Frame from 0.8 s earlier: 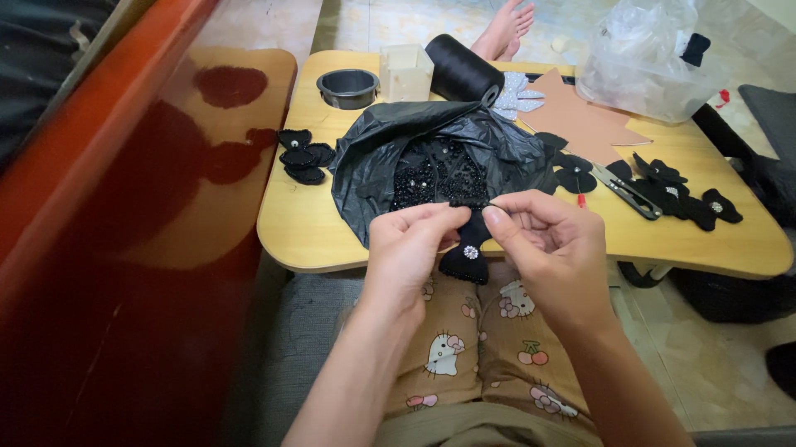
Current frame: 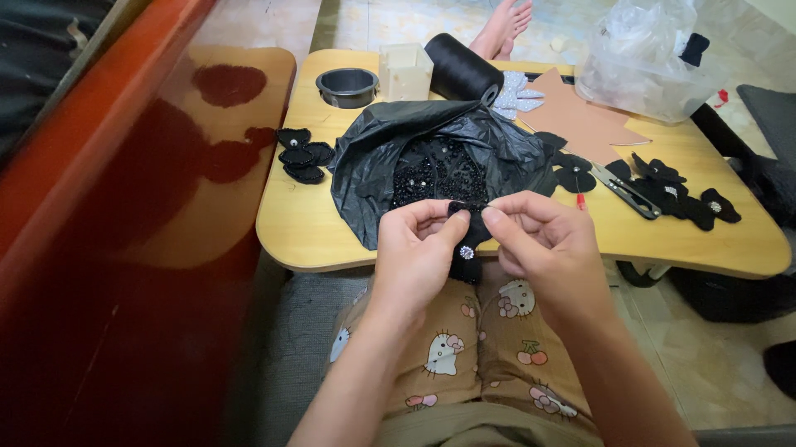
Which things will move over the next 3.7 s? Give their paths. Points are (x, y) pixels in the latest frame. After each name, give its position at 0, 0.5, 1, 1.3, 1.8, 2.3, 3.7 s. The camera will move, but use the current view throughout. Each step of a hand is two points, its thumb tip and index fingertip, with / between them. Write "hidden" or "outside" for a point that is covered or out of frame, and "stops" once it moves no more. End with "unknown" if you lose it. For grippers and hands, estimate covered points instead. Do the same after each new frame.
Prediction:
black fabric bow with rhinestone: (466, 246) (421, 307) (445, 335) (461, 282) (465, 251) (470, 255) (472, 255)
thin sewing needle with thread: (483, 206) (576, 174) (581, 189) (567, 193) (542, 199) (516, 205) (522, 206)
left hand: (465, 217)/(466, 211) (423, 296)/(425, 301) (453, 325)/(452, 323) (468, 266)/(464, 254) (474, 234)/(468, 218) (474, 227)/(469, 219) (480, 226)/(471, 217)
right hand: (493, 215)/(482, 215) (583, 182)/(568, 190) (602, 175)/(588, 183) (572, 180)/(542, 185) (497, 212)/(484, 223) (499, 213)/(489, 227) (502, 214)/(493, 225)

